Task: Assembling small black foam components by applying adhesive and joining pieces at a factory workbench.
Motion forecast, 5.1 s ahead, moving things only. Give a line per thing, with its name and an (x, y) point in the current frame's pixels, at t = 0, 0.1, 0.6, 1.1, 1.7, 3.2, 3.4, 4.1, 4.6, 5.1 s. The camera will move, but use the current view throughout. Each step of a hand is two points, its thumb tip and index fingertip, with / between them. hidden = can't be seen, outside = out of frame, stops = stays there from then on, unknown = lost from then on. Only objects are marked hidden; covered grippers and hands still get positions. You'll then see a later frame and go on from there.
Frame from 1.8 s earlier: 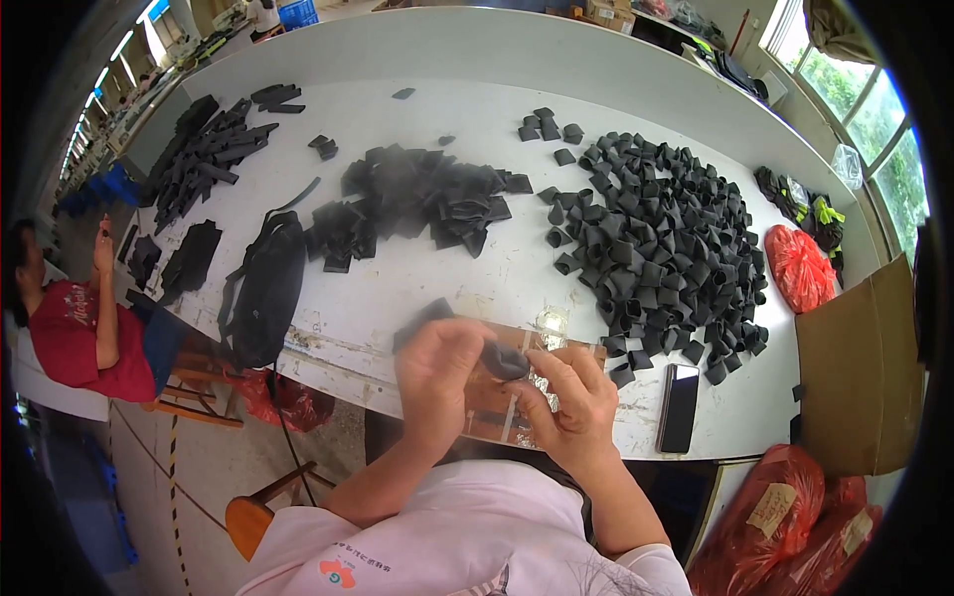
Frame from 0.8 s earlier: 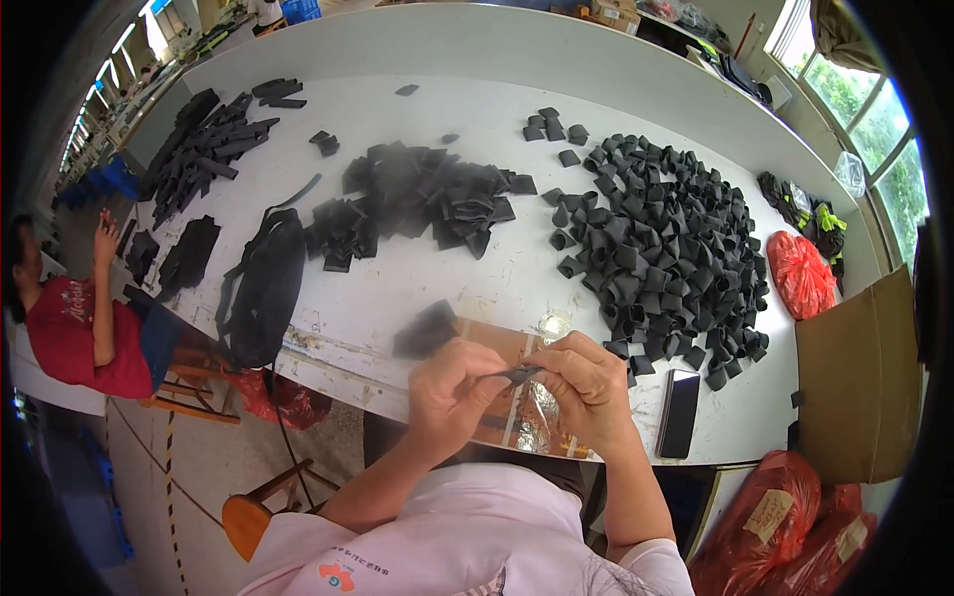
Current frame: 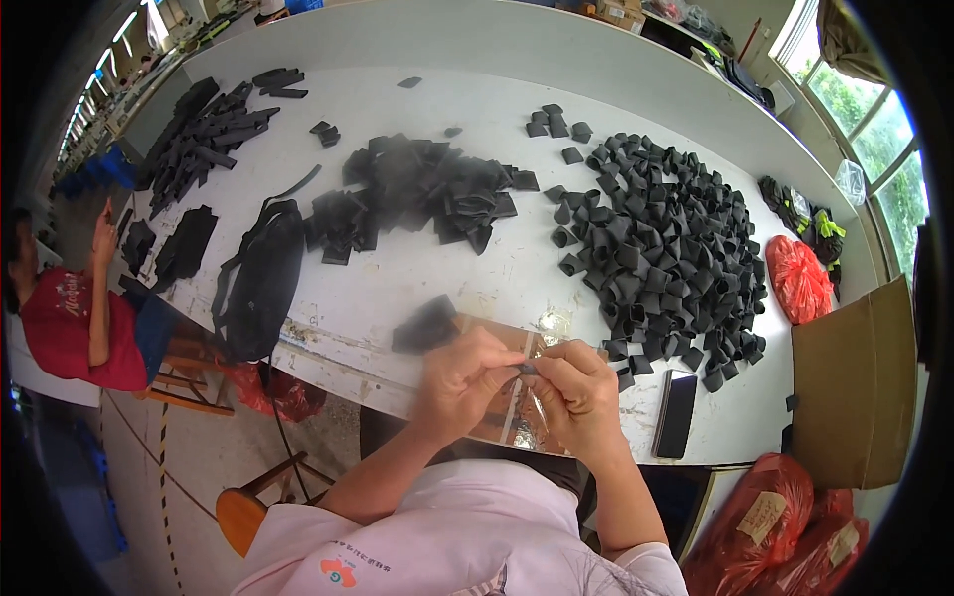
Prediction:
small black fabric sleeve: hidden hidden hidden (462, 355) (498, 387) (526, 377) (524, 372) (515, 372) (505, 366) (517, 375)
left hand: (518, 370)/(522, 361) (525, 372)/(528, 363) (502, 361)/(504, 353) (451, 383)/(453, 384) (493, 389)/(489, 390) (504, 363)/(518, 347) (508, 366)/(504, 331) (484, 368)/(489, 364) (483, 365)/(480, 365) (498, 374)/(498, 369)
right hand: (531, 383)/(532, 369) (532, 383)/(537, 367) (542, 368)/(549, 364) (529, 412)/(522, 417) (508, 403)/(508, 389) (540, 354)/(526, 371) (536, 357)/(523, 366) (533, 377)/(538, 368) stops

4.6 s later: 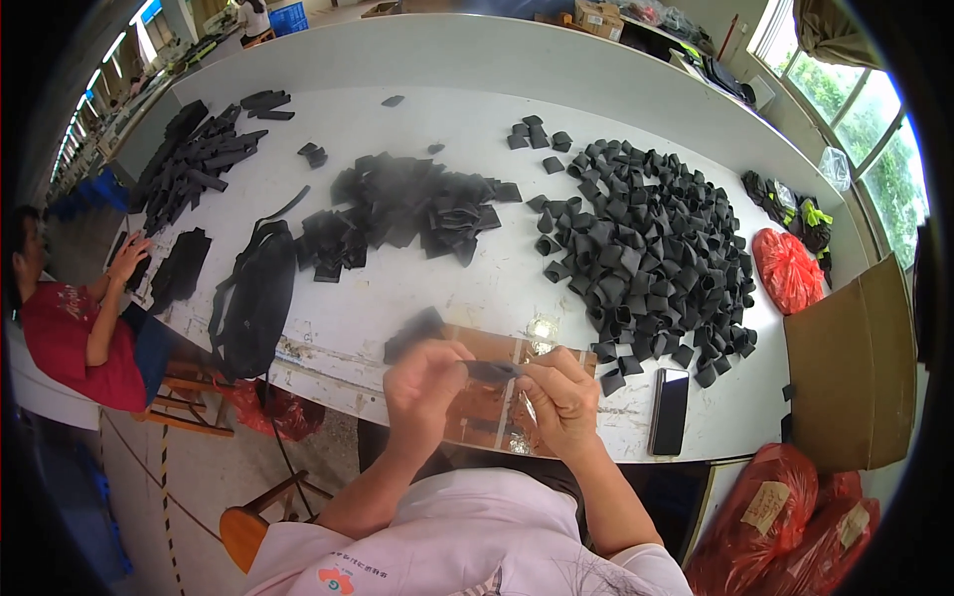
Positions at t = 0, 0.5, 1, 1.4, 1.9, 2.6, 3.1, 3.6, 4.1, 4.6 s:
small black fabric sleeve: (490, 372) (503, 380) (536, 375) (528, 377) hidden hidden hidden hidden hidden hidden
small black fabric sleeve: hidden hidden hidden hidden hidden (499, 415) (506, 412) (497, 396) (512, 402) (516, 384)
left hand: (469, 371)/(466, 372) (484, 380)/(483, 374) (521, 377)/(523, 368) (519, 380)/(514, 364) (415, 352)/(405, 335) (478, 406)/(479, 406) (493, 414)/(493, 412) (481, 398)/(478, 392) (480, 383)/(484, 364) (506, 371)/(499, 329)
right hand: (520, 381)/(520, 369) (516, 383)/(519, 370) (534, 387)/(528, 374) (522, 380)/(526, 370) (633, 330)/(611, 326) (508, 404)/(496, 396) (507, 412)/(502, 407) (511, 402)/(511, 396) (530, 390)/(525, 413) (538, 370)/(536, 367)

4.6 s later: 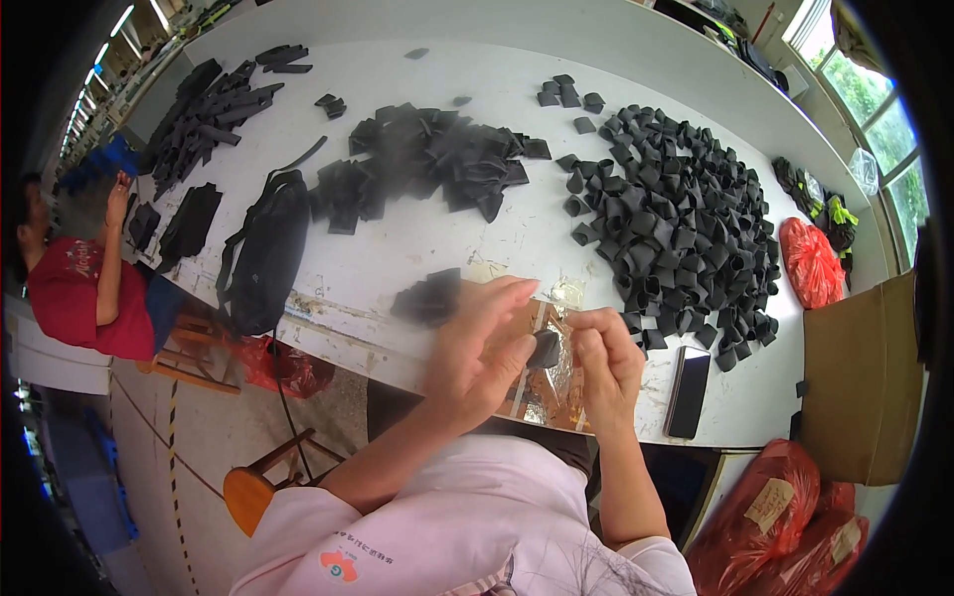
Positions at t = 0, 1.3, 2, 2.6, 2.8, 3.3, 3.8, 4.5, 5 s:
small black fabric sleeve: hidden hidden hidden (448, 274) (466, 295) (524, 360) (520, 372) (544, 384) (548, 367)
left hand: (535, 335)/(530, 288) (506, 332)/(505, 327) (456, 311)/(446, 288) (457, 293)/(448, 292) (453, 290)/(455, 289) (499, 357)/(496, 344) (507, 363)/(507, 360) (507, 360)/(514, 353) (537, 369)/(540, 354)
right hand: (567, 337)/(565, 333) (552, 348)/(551, 340) (567, 361)/(546, 373) (507, 387)/(510, 392) (512, 391)/(512, 393) (521, 381)/(526, 372) (523, 390)/(533, 369) (557, 361)/(548, 377) (586, 350)/(565, 362)

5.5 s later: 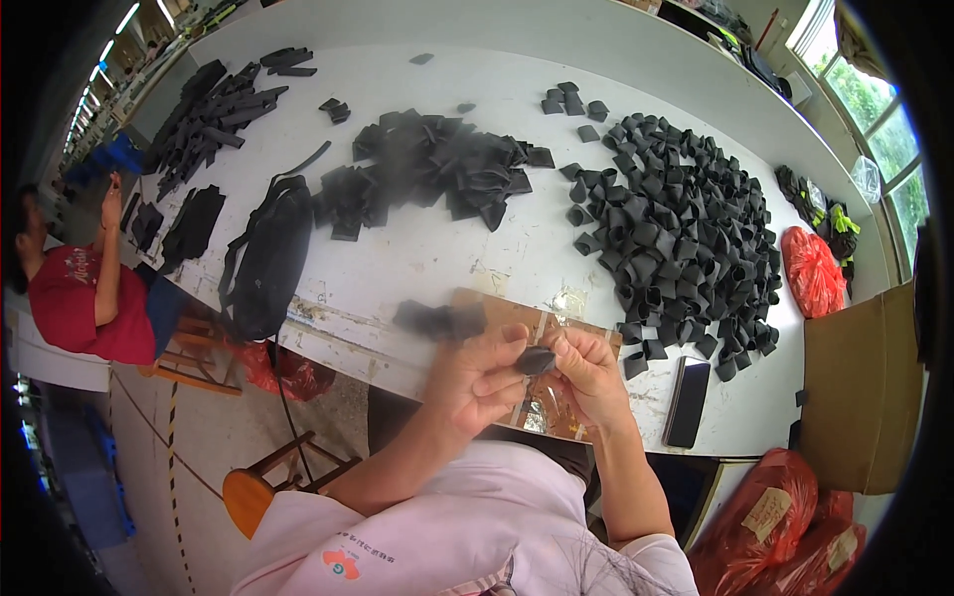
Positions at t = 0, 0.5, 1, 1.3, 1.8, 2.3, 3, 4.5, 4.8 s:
small black fabric sleeve: (534, 361) (551, 362) (537, 356) (525, 344) (525, 352) (528, 343) (571, 379) hidden hidden
small black fabric sleeve: hidden hidden hidden hidden hidden hidden hidden (507, 425) (514, 401)
left hand: (513, 343)/(524, 332) (543, 357)/(554, 347) (525, 344)/(529, 332) (491, 325)/(503, 330) (489, 338)/(497, 343) (535, 353)/(525, 342) (547, 389)/(542, 385) (498, 416)/(500, 412) (497, 407)/(496, 401)
right hand: (555, 338)/(555, 362) (525, 386)/(557, 342) (525, 377)/(550, 349) (548, 360)/(556, 346) (548, 353)/(550, 347) (554, 356)/(551, 343) (574, 383)/(565, 386) (512, 425)/(512, 416) (528, 400)/(535, 382)

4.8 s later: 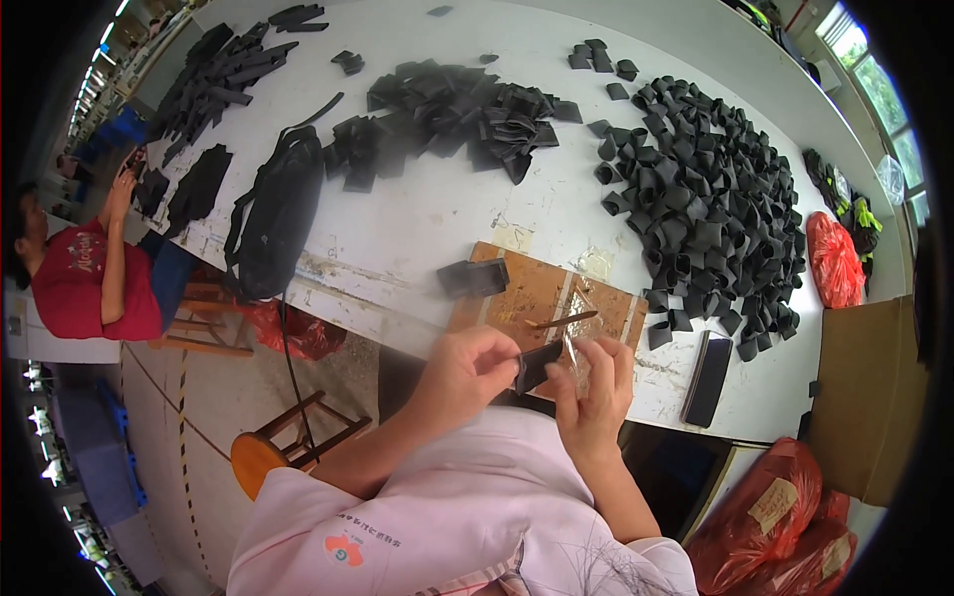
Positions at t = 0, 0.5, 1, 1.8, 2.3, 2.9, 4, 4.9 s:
small black fabric sleeve: (537, 367) (554, 357) (575, 335) (554, 304) (562, 308) (567, 307) hidden hidden
small black fabric sleeve: (453, 280) (453, 280) (453, 280) (453, 280) (453, 280) (453, 280) hidden (489, 315)
left hand: (518, 372)/(518, 366) (543, 356)/(543, 336) (543, 324)/(560, 298) (520, 273)/(533, 277) (570, 318)/(575, 292) (558, 314)/(563, 297) (464, 295)/(462, 277) (474, 337)/(476, 333)
right hand: (551, 367)/(560, 347) (567, 355)/(567, 349) (598, 305)/(588, 328) (557, 333)/(591, 302) (584, 323)/(590, 314) (582, 331)/(589, 311) (617, 320)/(593, 328) (511, 320)/(504, 322)

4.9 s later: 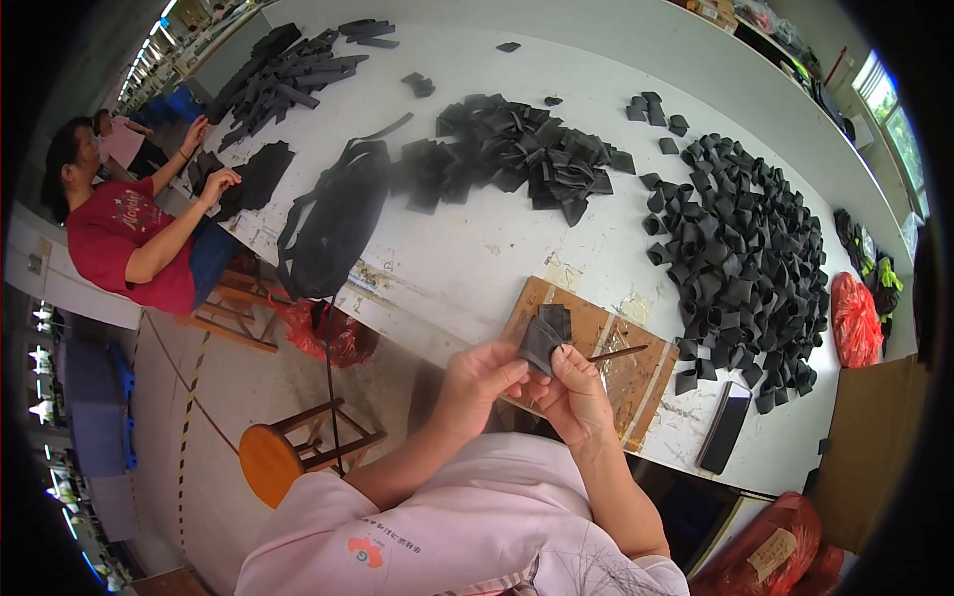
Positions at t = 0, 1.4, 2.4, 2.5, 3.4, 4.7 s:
small black fabric sleeve: (540, 346) (629, 351) (629, 354) (626, 351) hidden hidden
small black fabric sleeve: (555, 319) (555, 319) (555, 319) (555, 319) (548, 327) (607, 384)
left hand: (523, 364)/(525, 360) (598, 338)/(614, 328) (581, 333)/(581, 332) (584, 330)/(585, 330) (537, 343)/(537, 339) (593, 384)/(595, 379)
right hand: (558, 352)/(551, 353) (638, 331)/(628, 355) (619, 373)/(627, 361) (620, 365)/(626, 356) (575, 400)/(575, 401) (609, 377)/(605, 380)

